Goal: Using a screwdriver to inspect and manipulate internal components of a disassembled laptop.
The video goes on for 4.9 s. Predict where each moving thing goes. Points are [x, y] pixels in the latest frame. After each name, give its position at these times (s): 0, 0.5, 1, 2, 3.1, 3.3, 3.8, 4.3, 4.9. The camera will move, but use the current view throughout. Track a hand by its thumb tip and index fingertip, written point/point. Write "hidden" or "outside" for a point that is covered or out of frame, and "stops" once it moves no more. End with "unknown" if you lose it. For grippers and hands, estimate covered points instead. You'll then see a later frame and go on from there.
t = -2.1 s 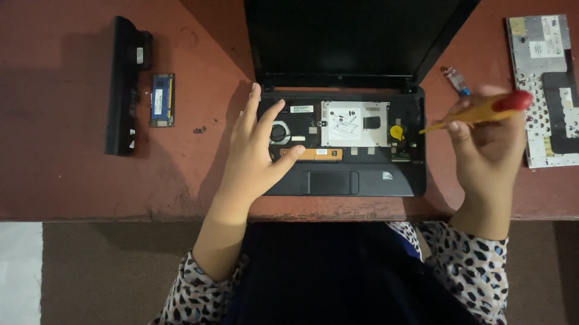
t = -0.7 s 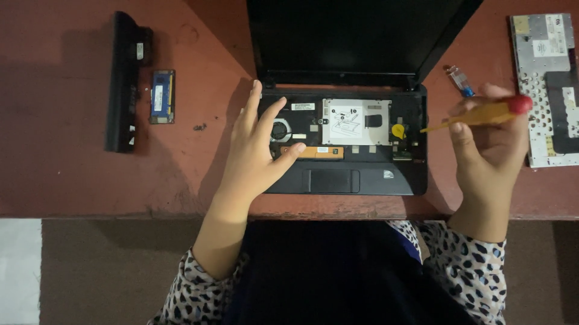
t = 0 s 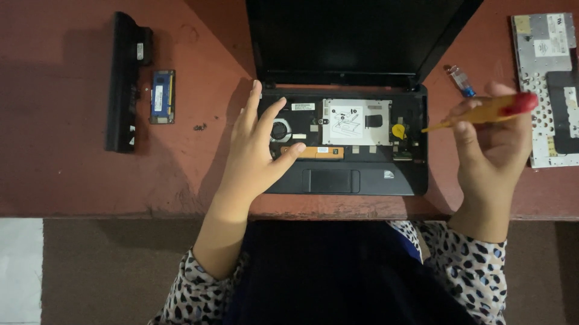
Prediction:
yellow screwdriver with red cap: [482, 114] [488, 117] [486, 118] [482, 106] [454, 141] [481, 127] [471, 95] [464, 97] [461, 92]
left hand: [302, 143]/[285, 100] [302, 144]/[285, 101] [302, 143]/[285, 101] [304, 144]/[285, 100] [341, 176]/[349, 165] [248, 130]/[265, 112] [221, 120]/[224, 107] [218, 119]/[222, 115] [314, 145]/[284, 93]
right hand: [458, 120]/[487, 89] [459, 119]/[481, 103] [457, 116]/[471, 107] [456, 113]/[485, 97] [428, 150]/[443, 123] [454, 135]/[484, 101] [451, 98]/[482, 76] [440, 101]/[480, 84] [437, 101]/[441, 86]

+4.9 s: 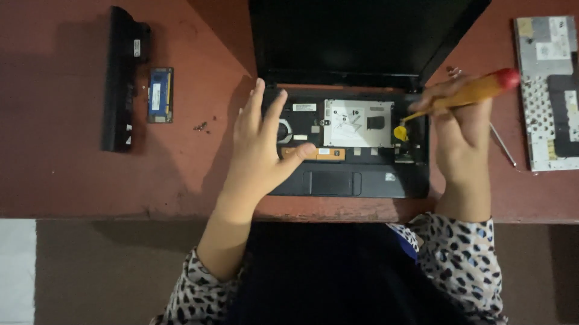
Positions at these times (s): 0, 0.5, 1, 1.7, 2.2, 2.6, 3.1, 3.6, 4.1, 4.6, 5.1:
yellow screwdriver with red cap: [464, 96] [459, 91] [454, 103] [460, 92] [459, 83] [468, 101] [467, 92] [455, 97] [463, 99] [464, 91] [452, 96]
left hand: [314, 146]/[284, 93] [307, 141]/[287, 99] [305, 141]/[288, 101] stops
right hand: [439, 104]/[444, 89] [442, 99]/[456, 70] [428, 102]/[451, 85] [437, 96]/[451, 78] [451, 95]/[464, 74] [443, 98]/[474, 73] [443, 100]/[459, 73] [428, 104]/[441, 94] [441, 102]/[456, 85] [453, 100]/[455, 72] [429, 105]/[456, 69]

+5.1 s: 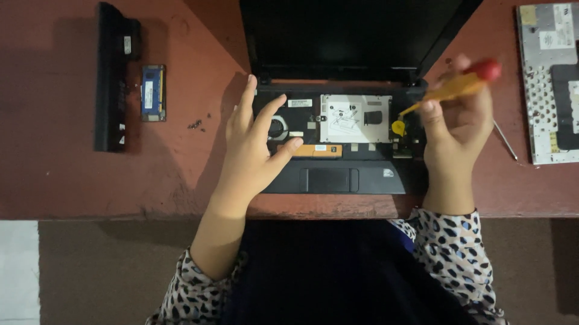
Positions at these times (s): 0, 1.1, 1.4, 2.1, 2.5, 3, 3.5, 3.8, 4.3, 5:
yellow screwdriver with red cap: [451, 89] [444, 104] [451, 101] [469, 93] [471, 93] [468, 91] [367, 86] [365, 88] [340, 103] [340, 85]
left hand: [300, 139]/[285, 98] [371, 158]/[366, 138] [320, 144]/[328, 133] [216, 123]/[220, 114] [213, 121]/[217, 115] [213, 122]/[214, 111] [315, 150]/[307, 115] stops
right hand: [428, 99]/[456, 61] [437, 117]/[445, 86] [445, 112]/[453, 82] [458, 101]/[471, 80] [459, 102]/[473, 81] [452, 99]/[468, 75] [349, 102]/[352, 80] [345, 100]/[351, 84] [319, 118]/[332, 100] [322, 100]/[322, 73]

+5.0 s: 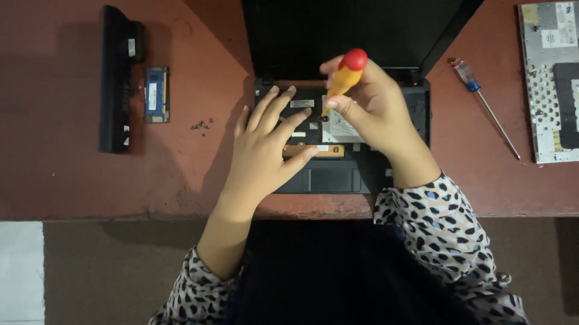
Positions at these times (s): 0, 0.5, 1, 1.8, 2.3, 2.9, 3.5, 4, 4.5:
yellow screwdriver with red cap: [342, 83] [352, 83] [353, 83] [352, 91] [354, 91] [385, 56] [465, 114] [465, 117] [446, 119]
left hand: [316, 148]/[309, 114] [315, 148]/[308, 116] [315, 148]/[308, 116] [315, 148]/[308, 115] [315, 149]/[308, 116] [314, 148]/[309, 115] [325, 141]/[322, 122] stops
right hand: [323, 98]/[323, 72] [329, 91]/[332, 89] [345, 103]/[339, 92] [327, 98]/[332, 97] [331, 102]/[336, 102] [365, 73]/[384, 30] [444, 124]/[477, 84] [442, 125]/[480, 89] [412, 133]/[455, 114]

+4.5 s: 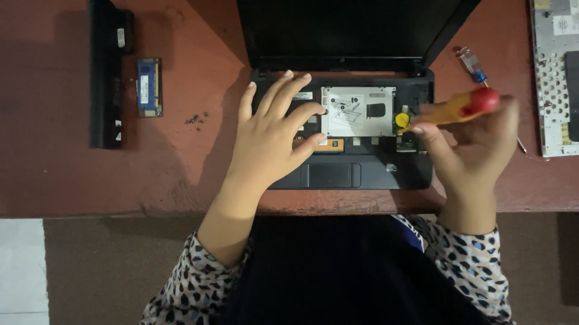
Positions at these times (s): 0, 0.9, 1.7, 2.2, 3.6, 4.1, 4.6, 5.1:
yellow screwdriver with red cap: [450, 112] [452, 100] [461, 112] [455, 107] [449, 107] [448, 104] [464, 114] [465, 121]
small pile of black screws: [194, 120] [194, 120] [194, 120] [194, 120] [159, 132] [157, 134] [156, 137] [154, 139]
left hand: [322, 135]/[320, 115] [321, 135]/[319, 115] [320, 136]/[319, 114] [296, 120]/[281, 77] [241, 146]/[190, 106] [232, 152]/[182, 111] [278, 155]/[225, 88] [344, 165]/[317, 98]
right hand: [414, 127]/[460, 107] [437, 113]/[435, 100] [428, 117]/[442, 109] [428, 122]/[448, 87] [425, 116]/[438, 96] [427, 119]/[452, 74] [433, 113]/[444, 103] [434, 117]/[444, 115]

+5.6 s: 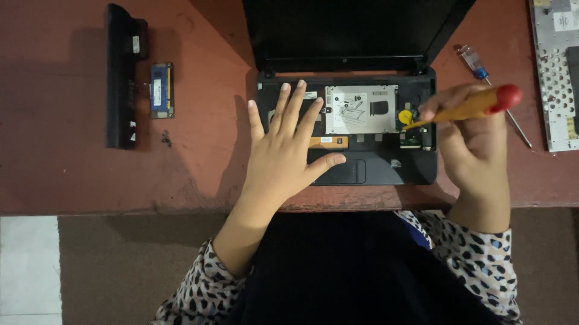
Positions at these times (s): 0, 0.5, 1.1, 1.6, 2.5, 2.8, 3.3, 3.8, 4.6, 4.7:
yellow screwdriver with red cap: [465, 110] [461, 100] [464, 102] [461, 104] [470, 104] [468, 116] [498, 103] [469, 119] [489, 74] [482, 69]
tiny black screw: hidden hidden hidden hidden hidden hidden [407, 127] [364, 147] hidden hidden
left hand: [345, 159]/[318, 99] [344, 159]/[319, 100] [345, 159]/[320, 99] [344, 158]/[319, 98] [344, 157]/[319, 99] [345, 157]/[319, 100] [344, 155]/[323, 99] [361, 155]/[358, 146] [219, 103]/[221, 99] [221, 103]/[220, 99]
right hand: [443, 119]/[448, 104] [440, 114]/[456, 73] [448, 113]/[454, 92] [443, 116]/[458, 82] [451, 112]/[467, 82] [436, 114]/[458, 105] [469, 108]/[510, 71] [443, 126]/[481, 86] [463, 77]/[500, 52] [456, 71]/[495, 45]

